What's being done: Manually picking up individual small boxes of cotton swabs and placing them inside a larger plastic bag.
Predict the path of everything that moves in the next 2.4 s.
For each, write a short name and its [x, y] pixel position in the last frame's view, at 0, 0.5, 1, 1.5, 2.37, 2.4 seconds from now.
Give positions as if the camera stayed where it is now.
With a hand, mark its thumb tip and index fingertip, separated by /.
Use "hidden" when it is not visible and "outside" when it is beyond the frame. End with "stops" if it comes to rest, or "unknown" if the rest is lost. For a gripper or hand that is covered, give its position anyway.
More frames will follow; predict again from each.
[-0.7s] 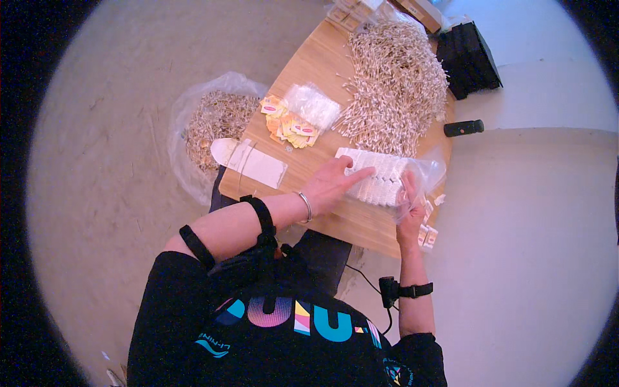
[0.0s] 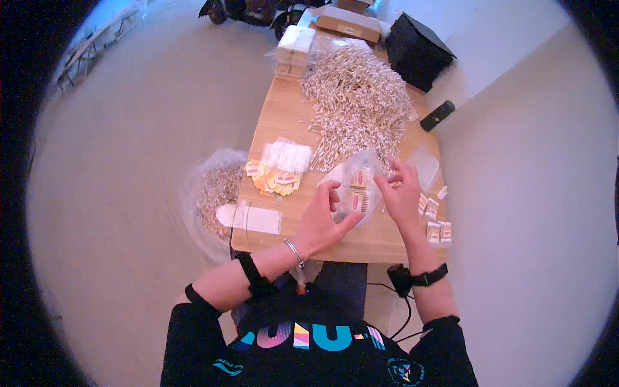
clear plastic bag filled with cotton swab packs: [354, 188] [343, 198] [335, 194] [342, 198] [350, 203] [349, 202]
left hand: [355, 212]/[340, 184] [321, 181]/[324, 161] [341, 214]/[346, 204] [342, 213]/[344, 206] [346, 218]/[351, 211] [346, 219]/[352, 211]
right hand: [376, 179]/[386, 160] [369, 175]/[373, 175] [348, 182]/[362, 182] [359, 180]/[369, 183] [362, 196]/[367, 172] [363, 198]/[367, 174]

